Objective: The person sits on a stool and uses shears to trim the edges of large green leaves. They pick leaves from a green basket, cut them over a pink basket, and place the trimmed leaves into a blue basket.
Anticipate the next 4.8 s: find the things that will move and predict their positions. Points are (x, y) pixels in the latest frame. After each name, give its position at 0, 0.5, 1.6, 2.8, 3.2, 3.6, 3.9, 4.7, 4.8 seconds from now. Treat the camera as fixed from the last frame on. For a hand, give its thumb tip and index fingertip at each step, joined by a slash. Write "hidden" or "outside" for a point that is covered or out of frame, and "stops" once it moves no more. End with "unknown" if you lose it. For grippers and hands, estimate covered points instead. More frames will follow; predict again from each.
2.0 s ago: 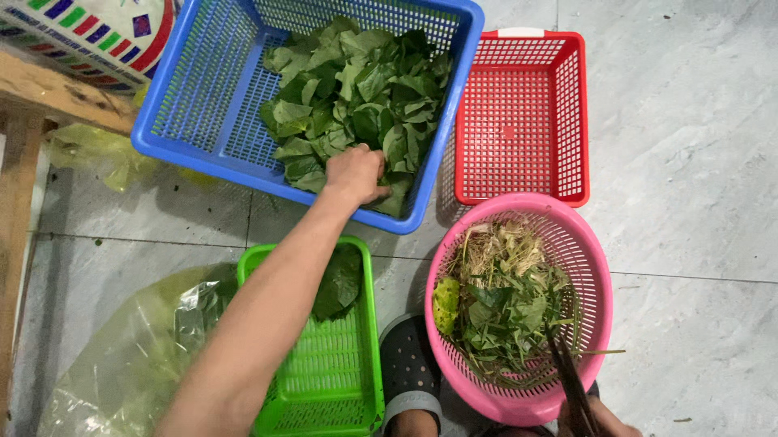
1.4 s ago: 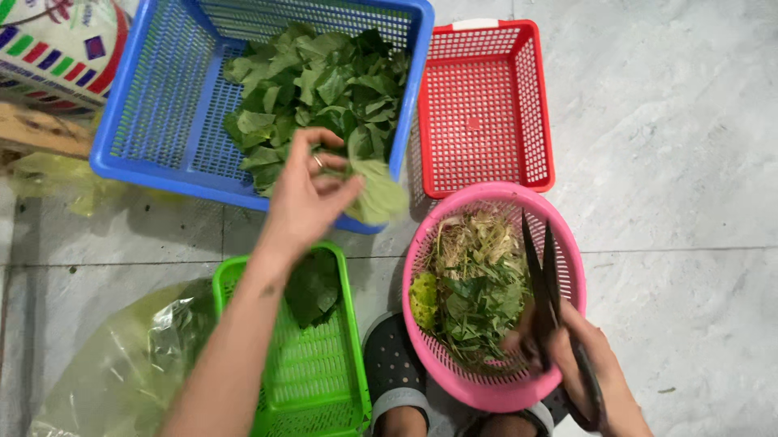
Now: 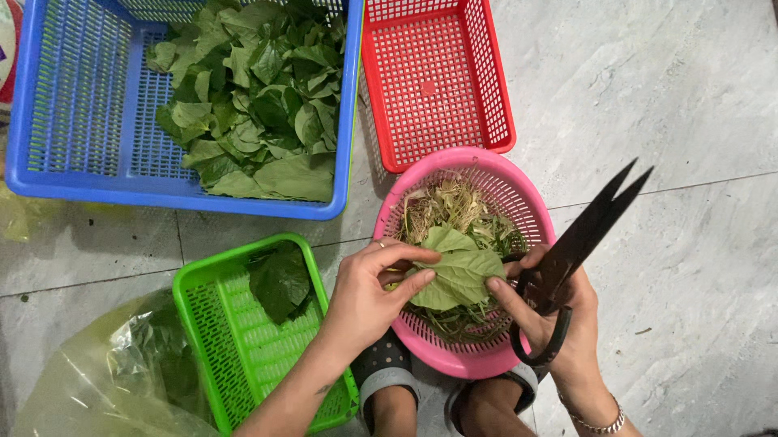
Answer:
large black shears: (553, 269) (560, 271) (554, 254) (532, 254) (549, 257) (567, 258) (573, 264) (565, 257) (562, 257)
green leaf: (457, 269) (461, 280) (472, 306) (477, 316) (473, 312) (478, 307) (483, 301) stops
left hand: (433, 274)/(438, 258) (434, 280)/(436, 272) (450, 304)/(449, 294) (482, 306)/(469, 299) (474, 302)/(463, 301) (468, 302)/(464, 292) (472, 309)/(462, 282) (481, 311)/(494, 298) (477, 316)/(490, 302)
right hand: (492, 284)/(523, 266) (494, 287)/(536, 264) (502, 279)/(527, 255) (482, 321)/(502, 254) (488, 288)/(515, 260) (501, 273)/(537, 254) (508, 267)/(546, 250) (500, 271)/(537, 249) (499, 272)/(534, 248)

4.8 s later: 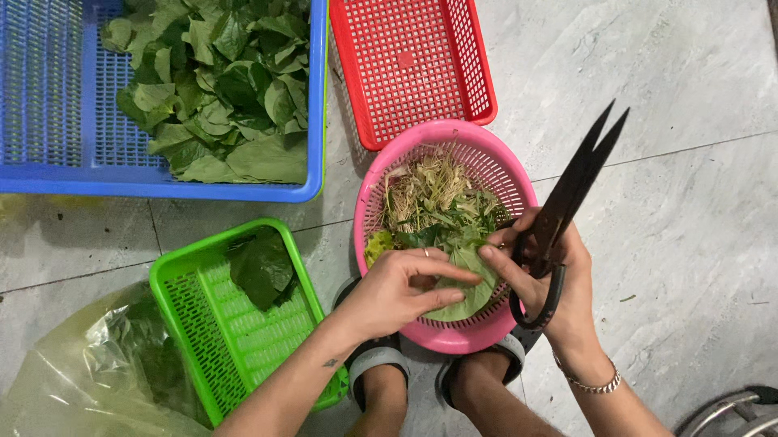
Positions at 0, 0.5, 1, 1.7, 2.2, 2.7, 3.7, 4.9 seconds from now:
large black shears: (545, 232) (515, 233) (472, 277) (470, 273) (468, 270) (469, 272) (470, 272) (497, 242)
green leaf: (468, 285) (452, 244) (437, 223) (435, 223) (433, 221) (433, 221) (424, 228) (415, 289)
left hand: (461, 295)/(474, 280) (449, 271)/(457, 231) (444, 250)/(441, 205) (443, 252)/(434, 196) (442, 250)/(430, 194) (441, 249)/(429, 192) (431, 246)/(429, 203) (403, 260)/(404, 255)
right hand: (483, 249)/(517, 223) (527, 256)/(487, 238) (482, 296)/(452, 264) (472, 299)/(443, 275) (468, 298)/(451, 287) (464, 297)/(454, 285) (472, 293)/(458, 290) (458, 284)/(474, 257)

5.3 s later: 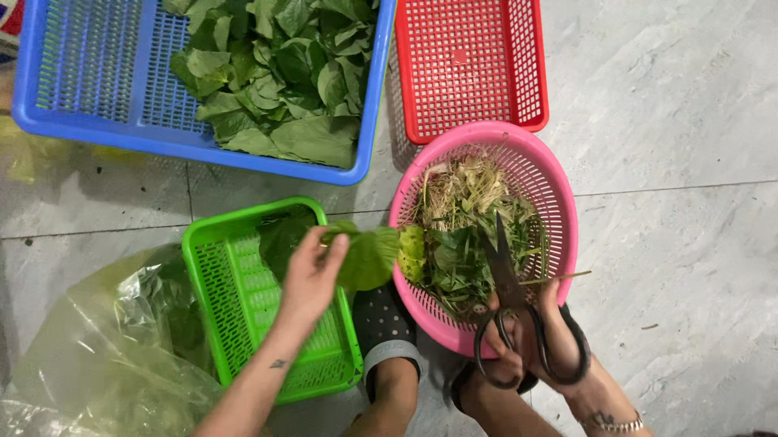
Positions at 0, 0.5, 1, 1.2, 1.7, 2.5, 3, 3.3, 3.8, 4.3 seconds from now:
large black shears: (511, 291) (504, 321) (499, 314) (501, 315) (499, 317) (504, 301) (505, 295) (527, 267) (566, 250) (604, 261)
green leaf: (363, 256) (296, 252) (293, 246) stops
green leaf: (315, 140) (315, 140) (315, 140) (315, 140) (315, 140) (335, 144) (317, 134) (397, 171) (471, 262) (475, 261)
left hand: (345, 241)/(348, 235) (278, 242)/(275, 238) (276, 231)/(272, 237) (276, 230)/(249, 228) (315, 233)/(308, 224) (337, 154)/(315, 123) (311, 121)/(307, 110) (384, 156)/(379, 143) (466, 260)/(465, 245) (465, 261)/(467, 247)
right hand: (557, 279)/(489, 309) (550, 324)/(480, 341) (547, 324)/(482, 344) (546, 324)/(481, 341) (544, 325)/(477, 338) (543, 305)/(486, 320) (543, 300)/(483, 309) (533, 286)/(503, 276) (499, 271)/(532, 249) (512, 279)/(569, 257)

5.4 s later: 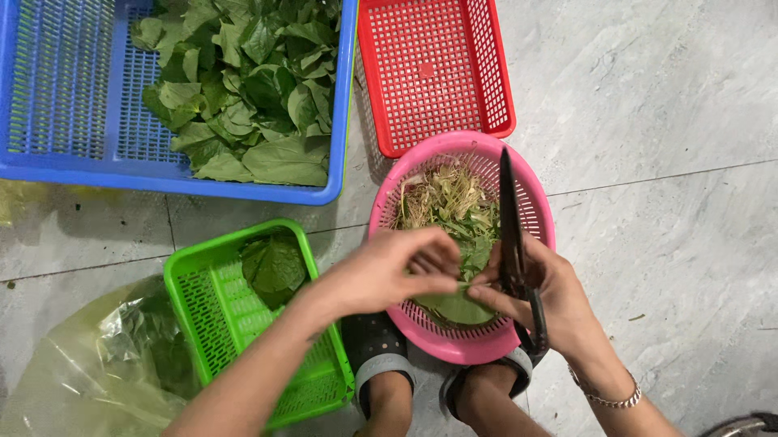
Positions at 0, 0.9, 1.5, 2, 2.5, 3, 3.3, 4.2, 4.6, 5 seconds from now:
large black shears: (513, 261) (534, 248) (479, 296) (478, 285) (478, 284) (477, 284) (479, 287) (503, 264) (491, 274) (492, 282)
green leaf: (458, 301) (463, 298) (449, 245) (449, 245) (448, 246) (445, 245) (440, 246) (437, 285) (389, 286) (279, 266)
left hand: (457, 288)/(460, 265) (450, 316)/(476, 284) (448, 268)/(443, 221) (451, 272)/(440, 222) (450, 270)/(438, 221) (447, 271)/(436, 222) (443, 273)/(432, 225) (424, 272)/(430, 248) (374, 267)/(375, 260) (264, 255)/(261, 255)
right hand: (466, 298)/(485, 268) (498, 264)/(506, 244) (487, 308)/(462, 305) (481, 309)/(465, 307) (478, 309)/(470, 317) (475, 312)/(468, 317) (477, 307)/(466, 312) (455, 297)/(480, 276) (468, 295)/(473, 285) (469, 301)/(473, 296)

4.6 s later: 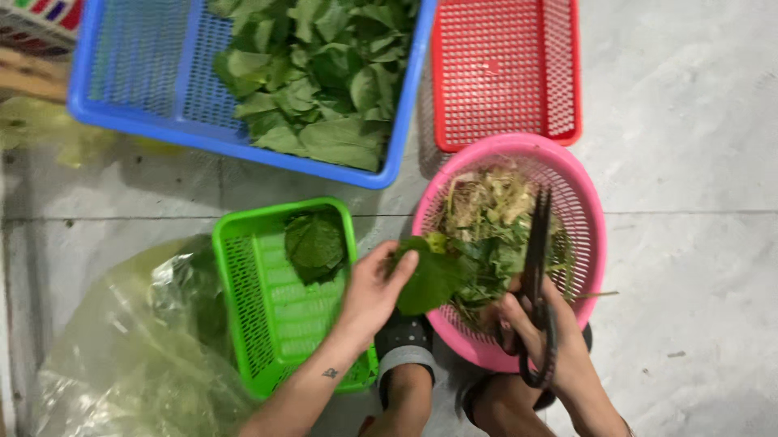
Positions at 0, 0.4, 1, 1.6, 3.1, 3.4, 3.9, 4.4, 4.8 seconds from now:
large black shears: (532, 282) (531, 289) (530, 287) (530, 290) (620, 284) (622, 282) (598, 272) (585, 265) (600, 263)
green leaf: (427, 277) (318, 241) stops
large pointed green leaf: (342, 142) (342, 142) (342, 142) (354, 144) (505, 280) (504, 298) (503, 299) (503, 318) (503, 313)
left hand: (414, 256)/(413, 250) (304, 229)/(300, 229) (304, 224)/(278, 224) (338, 147)/(321, 114) (491, 277)/(493, 254) (493, 277)/(495, 269) (475, 270)/(467, 269) (528, 298)/(517, 295) (515, 292)/(511, 289)
right hand: (505, 298)/(511, 289) (504, 305)/(509, 300) (504, 305)/(507, 299) (504, 306)/(507, 300) (530, 289)/(579, 268) (533, 300)/(601, 265) (534, 300)/(567, 274) (521, 309)/(551, 273) (536, 302)/(564, 270)

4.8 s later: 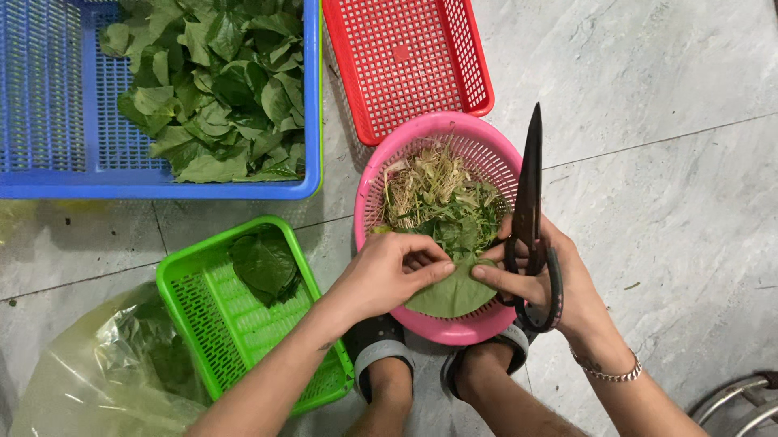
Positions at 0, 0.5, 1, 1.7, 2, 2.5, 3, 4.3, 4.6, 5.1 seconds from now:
large black shears: (526, 221) (531, 216) (544, 202) (537, 193) (533, 196) (478, 274) (473, 270) (475, 267) (474, 266) (492, 253)
large pointed green leaf: (451, 290) (449, 288) (472, 286) (469, 285) (466, 288) (439, 222) (437, 217) (436, 220) (436, 222) (421, 241)
left hand: (452, 268)/(451, 266) (456, 260)/(455, 251) (451, 317)/(472, 291) (457, 303)/(476, 279) (455, 313)/(480, 267) (443, 256)/(437, 190) (443, 249)/(431, 183) (445, 250)/(433, 186) (446, 254)/(434, 190) (414, 240)/(425, 220)
right hand: (477, 273)/(497, 235) (480, 265)/(503, 228) (490, 251)/(514, 215) (484, 245)/(506, 204) (478, 241)/(504, 202) (492, 284)/(460, 267) (478, 296)/(462, 272) (471, 286)/(467, 291) (466, 289)/(467, 289) (473, 267)/(472, 263)

